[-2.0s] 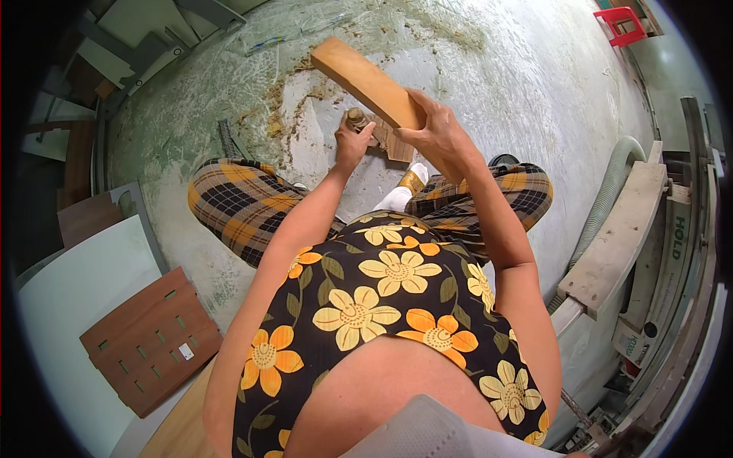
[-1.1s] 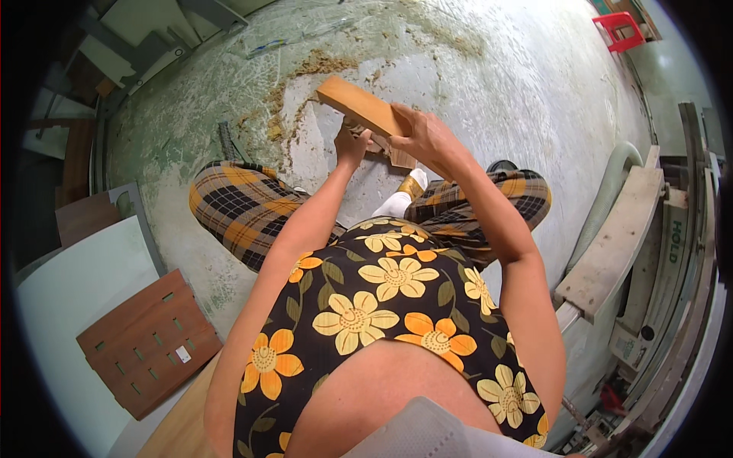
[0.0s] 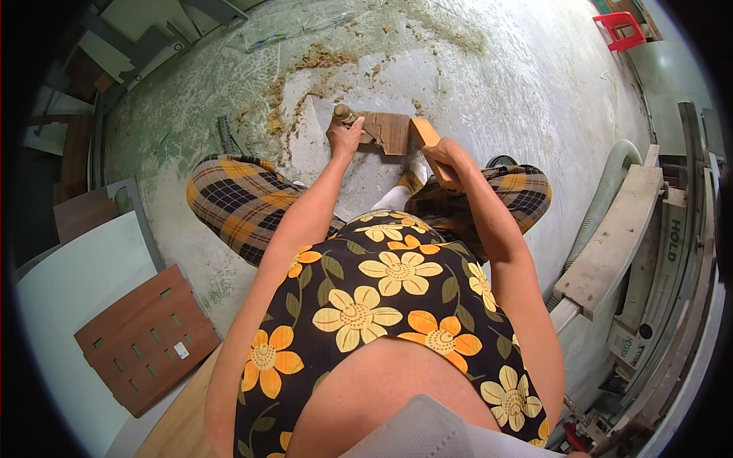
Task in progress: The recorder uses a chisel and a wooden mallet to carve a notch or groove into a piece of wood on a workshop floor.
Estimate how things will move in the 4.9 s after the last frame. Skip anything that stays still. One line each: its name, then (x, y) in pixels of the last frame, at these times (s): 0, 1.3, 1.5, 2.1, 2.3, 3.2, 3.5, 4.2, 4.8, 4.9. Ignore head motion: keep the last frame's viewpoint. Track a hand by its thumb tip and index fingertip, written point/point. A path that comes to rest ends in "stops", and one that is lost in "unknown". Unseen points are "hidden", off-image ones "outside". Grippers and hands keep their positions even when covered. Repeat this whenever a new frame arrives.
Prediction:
long light wooden block used as a mallet: (434, 150) (353, 99) (370, 98) (344, 95) (373, 109) (405, 110) (399, 107) (378, 103) (350, 107) (340, 94)
dark brown notched wood piece: (379, 131) (354, 133) stops
right hand: (421, 150)/(438, 153) (381, 132)/(371, 86) (387, 124)/(377, 84) (375, 133)/(370, 92) (390, 135)/(387, 103) (418, 150)/(423, 110) (413, 148)/(417, 107) (397, 141)/(399, 98) (368, 134)/(365, 95) (364, 131)/(360, 90)

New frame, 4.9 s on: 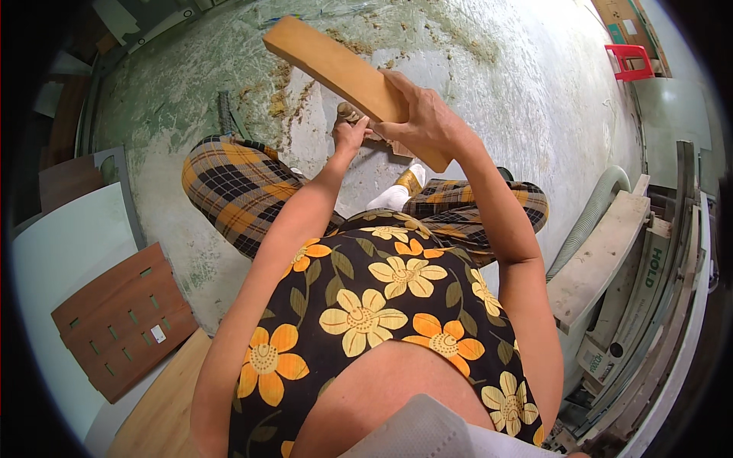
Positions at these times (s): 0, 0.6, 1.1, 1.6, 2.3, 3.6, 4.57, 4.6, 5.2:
long light wooden block used as a mallet: (362, 87) (376, 120) (466, 154) (430, 150) (436, 151) (419, 121) (335, 86) (326, 86) (331, 80)
left hand: (366, 116)/(358, 111) (366, 115)/(360, 110) (376, 121)/(370, 118) (371, 118)/(365, 119) (364, 113)/(358, 114) (357, 120)/(352, 120) (361, 124)/(353, 114) (356, 128)/(350, 118) (362, 120)/(355, 116)
right hand: (383, 130)/(383, 86) (394, 147)/(396, 112) (454, 158)/(467, 162) (426, 159)/(439, 157) (426, 157)/(440, 162) (416, 141)/(431, 121) (361, 123)/(337, 68) (355, 123)/(330, 67) (363, 118)/(346, 64)

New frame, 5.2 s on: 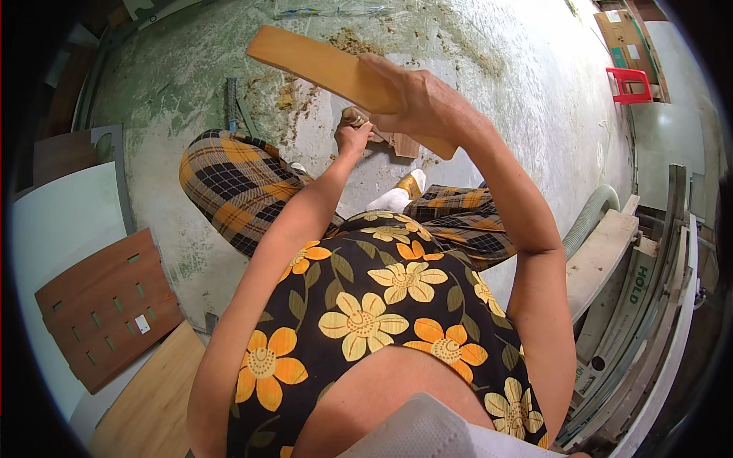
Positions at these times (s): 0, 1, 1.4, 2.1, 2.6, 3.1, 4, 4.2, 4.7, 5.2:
long light wooden block used as a mallet: (355, 80) (458, 163) (444, 161) (439, 154) (440, 154) (440, 156) (450, 144) (442, 129) (359, 102) (376, 114)
dark brown notched wood piece: (388, 139) (400, 132) (400, 131) (392, 124) (388, 130) stops
right hand: (383, 124)/(372, 65) (449, 168)/(464, 162) (436, 170)/(450, 166) (431, 161)/(445, 157) (430, 162)/(444, 157) (433, 163)/(444, 158) (443, 151)/(453, 146) (437, 144)/(449, 126) (393, 133)/(381, 93) (398, 133)/(383, 103)

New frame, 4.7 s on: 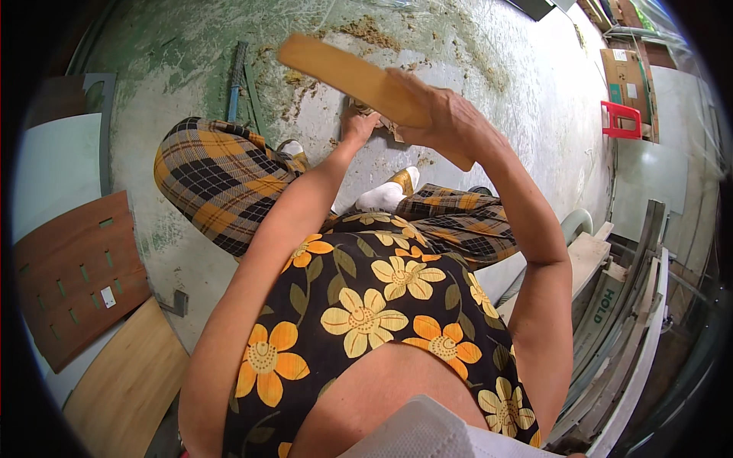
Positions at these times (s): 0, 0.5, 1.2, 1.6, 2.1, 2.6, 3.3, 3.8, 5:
long light wooden block used as a mallet: (380, 92) (394, 107) (394, 96) (395, 92) (407, 115) (421, 107) (411, 114) (412, 114) (444, 115)
wooden-handled chisel: (362, 109) (366, 114) (370, 111) (369, 110) (374, 116) (374, 113) (374, 119) (380, 120) (384, 120)
left hand: (379, 111)/(371, 105) (384, 114)/(375, 106) (385, 113)/(376, 110) (385, 112)/(380, 111) (386, 115)/(378, 112) (387, 117)/(385, 116) (392, 118)/(387, 118) (395, 119)/(387, 115) (398, 124)/(389, 120)
right hand: (410, 129)/(404, 87) (413, 130)/(403, 97) (415, 138)/(412, 91) (412, 136)/(410, 85) (417, 139)/(415, 95) (431, 142)/(436, 98) (424, 137)/(413, 92) (426, 146)/(417, 100) (451, 145)/(455, 103)

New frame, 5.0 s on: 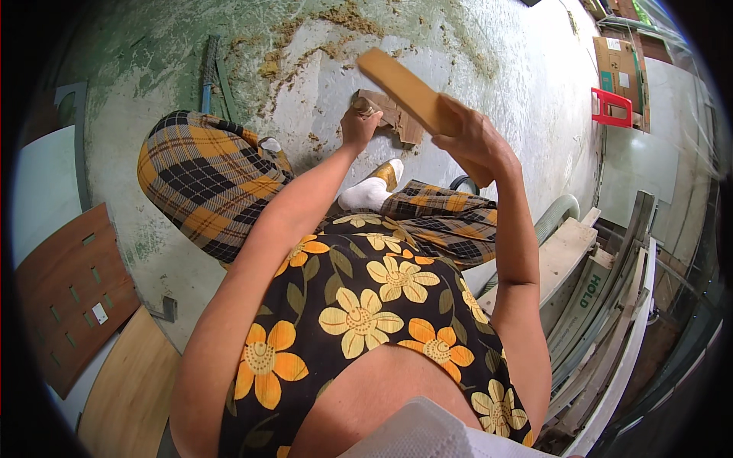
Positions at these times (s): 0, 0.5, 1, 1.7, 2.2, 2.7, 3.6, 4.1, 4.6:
long light wooden block used as a mallet: (431, 110) (446, 156) (438, 151) (439, 152) (441, 154) (442, 151) (391, 83) (394, 88) (403, 112)
wooden-handled chisel: (365, 110) (367, 110) (350, 101) (356, 105) (355, 105) (354, 105) (361, 102) (368, 104) (368, 112)
left hand: (379, 114)/(370, 110) (382, 113)/(370, 110) (365, 103)/(356, 104) (365, 105)/(358, 98) (367, 105)/(360, 103) (367, 107)/(357, 99) (375, 105)/(365, 97) (380, 105)/(370, 95) (381, 109)/(372, 102)
right hand: (438, 143)/(442, 97) (442, 170)/(454, 161) (435, 164)/(446, 157) (437, 166)/(448, 160) (437, 168)/(446, 159) (439, 165)/(449, 153) (414, 128)/(406, 71) (415, 133)/(413, 92) (416, 146)/(415, 95)

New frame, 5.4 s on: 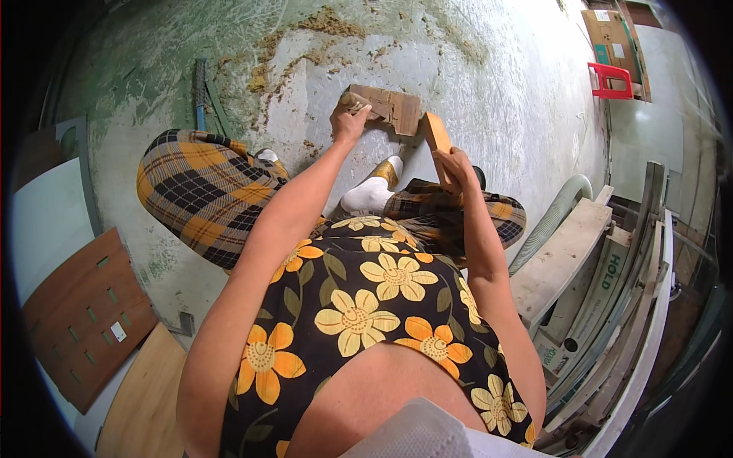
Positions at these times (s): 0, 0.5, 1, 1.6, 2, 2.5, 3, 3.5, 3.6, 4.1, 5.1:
long light wooden block used as a mallet: (441, 148) (433, 148) (432, 150) (432, 149) (430, 149) (446, 134) (387, 67) (371, 85) (365, 88) (391, 108) (431, 154)
dark brown notched wood piece: (385, 109) (382, 108) (382, 108) (382, 108) (384, 108) (387, 112) (357, 125) (357, 125) (357, 125) (357, 125) (424, 128)
left hand: (369, 107)/(359, 104) (365, 104)/(355, 100) (365, 104)/(356, 100) (365, 106)/(356, 102) (361, 98)/(353, 98) (367, 102)/(360, 100) (370, 102)/(361, 96) (377, 103)/(366, 92) (377, 105)/(367, 93) (382, 106)/(371, 95) (371, 102)/(358, 96)
right hand: (434, 154)/(442, 157) (424, 156)/(433, 154) (424, 157)/(433, 155) (424, 157)/(433, 156) (423, 156)/(433, 155) (437, 144)/(445, 139) (402, 114)/(409, 49) (402, 122)/(393, 86) (395, 121)/(384, 85) (410, 145)/(406, 95) (424, 163)/(434, 160)

